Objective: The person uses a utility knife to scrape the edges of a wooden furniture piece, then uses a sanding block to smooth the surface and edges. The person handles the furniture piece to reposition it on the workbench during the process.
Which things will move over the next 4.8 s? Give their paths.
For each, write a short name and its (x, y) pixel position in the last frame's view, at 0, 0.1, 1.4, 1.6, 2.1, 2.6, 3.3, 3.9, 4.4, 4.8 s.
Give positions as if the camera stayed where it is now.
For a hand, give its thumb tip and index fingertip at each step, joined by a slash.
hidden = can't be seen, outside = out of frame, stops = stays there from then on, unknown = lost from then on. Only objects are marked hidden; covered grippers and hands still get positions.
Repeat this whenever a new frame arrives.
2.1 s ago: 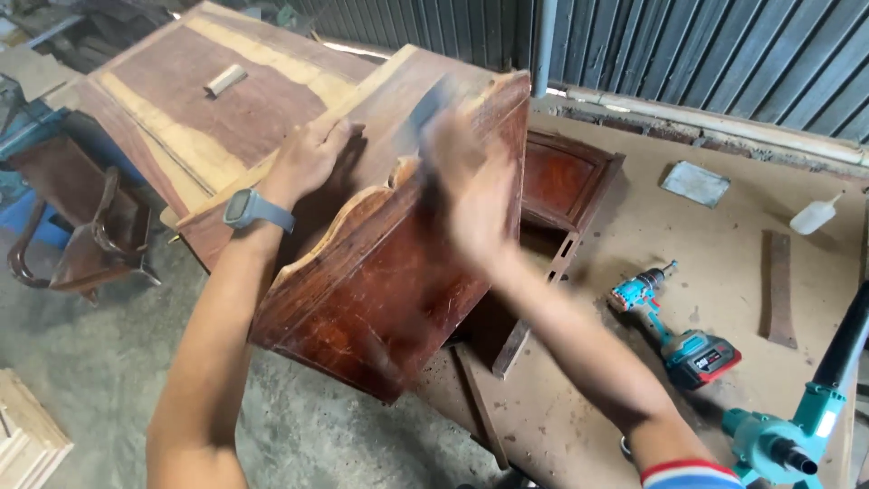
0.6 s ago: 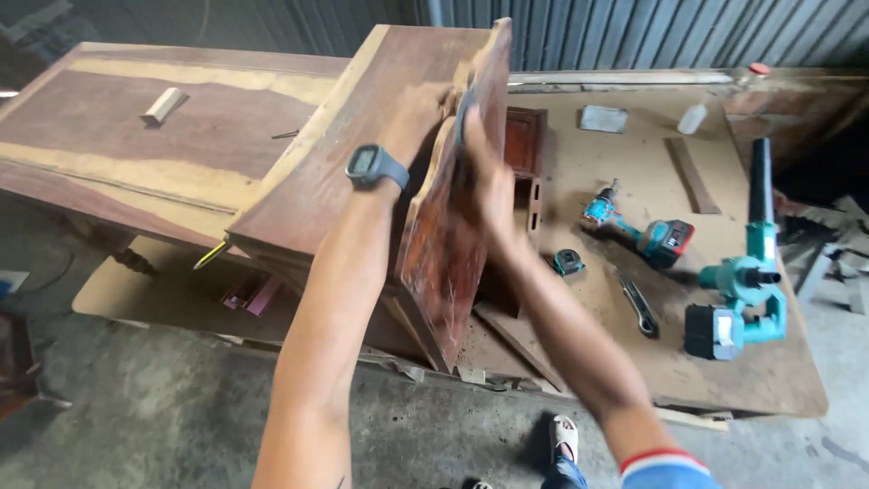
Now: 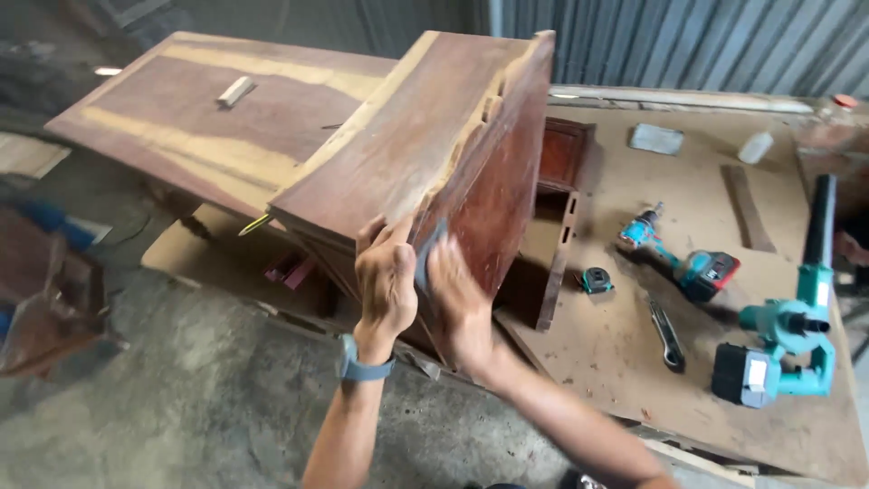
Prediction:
reddish wooden cabinet with scalloped trim: (434, 183) (436, 182) (387, 188) (384, 194) (420, 191) (438, 187) (466, 162) (462, 148) (455, 153) (465, 157)
gray sandpaper pad: (430, 255) (434, 206) (447, 155) (408, 249) (454, 277) (446, 292) (485, 139) (516, 91) (553, 45) (558, 47)
left hand: (404, 247)/(421, 208) (398, 255)/(423, 202) (375, 298)/(412, 203) (355, 279)/(426, 209) (430, 236)/(418, 210) (432, 238)/(416, 201) (436, 226)/(421, 196) (427, 227)/(411, 200) stops
right hand: (441, 273)/(427, 241) (452, 230)/(438, 198) (443, 219)/(432, 176) (427, 285)/(406, 238) (427, 315)/(448, 272) (446, 332)/(443, 292) (487, 191)/(494, 148) (534, 151)/(518, 90) (568, 69)/(552, 48) (557, 86)/(547, 57)

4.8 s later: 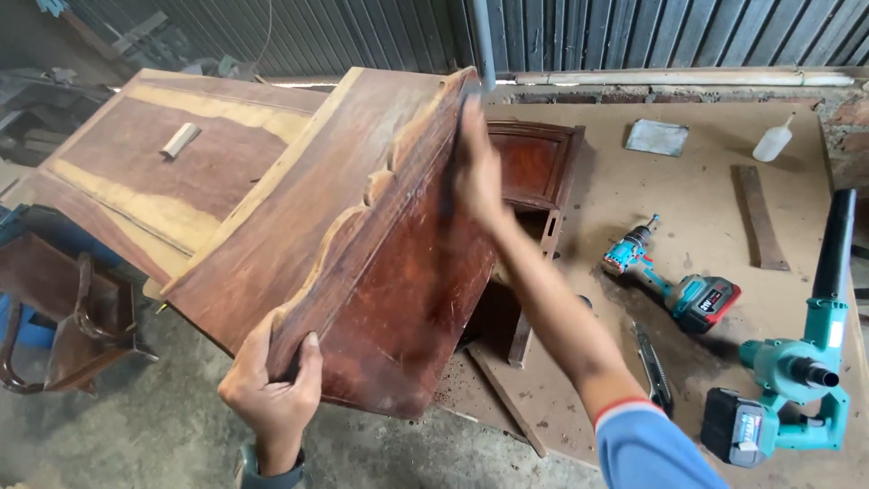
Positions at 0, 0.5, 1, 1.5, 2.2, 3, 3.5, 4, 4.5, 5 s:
reddish wooden cabinet with scalloped trim: (353, 244) (351, 229) (356, 240) (374, 237) (368, 237) (352, 252) (266, 280) (305, 256) (303, 255) (273, 259)
gray sandpaper pad: (470, 98) (473, 70) (461, 176) (561, 411) (571, 418) (515, 422) (317, 340) (340, 333) (333, 356) (318, 299)
left hand: (304, 333)/(278, 311) (302, 331)/(278, 309) (312, 318)/(291, 285) (333, 271)/(316, 240) (326, 258)/(317, 228) (332, 260)/(339, 213) (286, 300)/(312, 277) (342, 278)/(362, 250) (334, 287)/(359, 248) (305, 313)/(342, 277)
right hand: (472, 142)/(463, 107) (474, 136)/(467, 81) (467, 212)/(458, 171) (561, 421)/(558, 394) (576, 443)/(575, 417) (522, 449)/(514, 423) (332, 392)/(320, 353) (331, 346)/(339, 308) (327, 364)/(331, 333) (306, 351)/(321, 304)

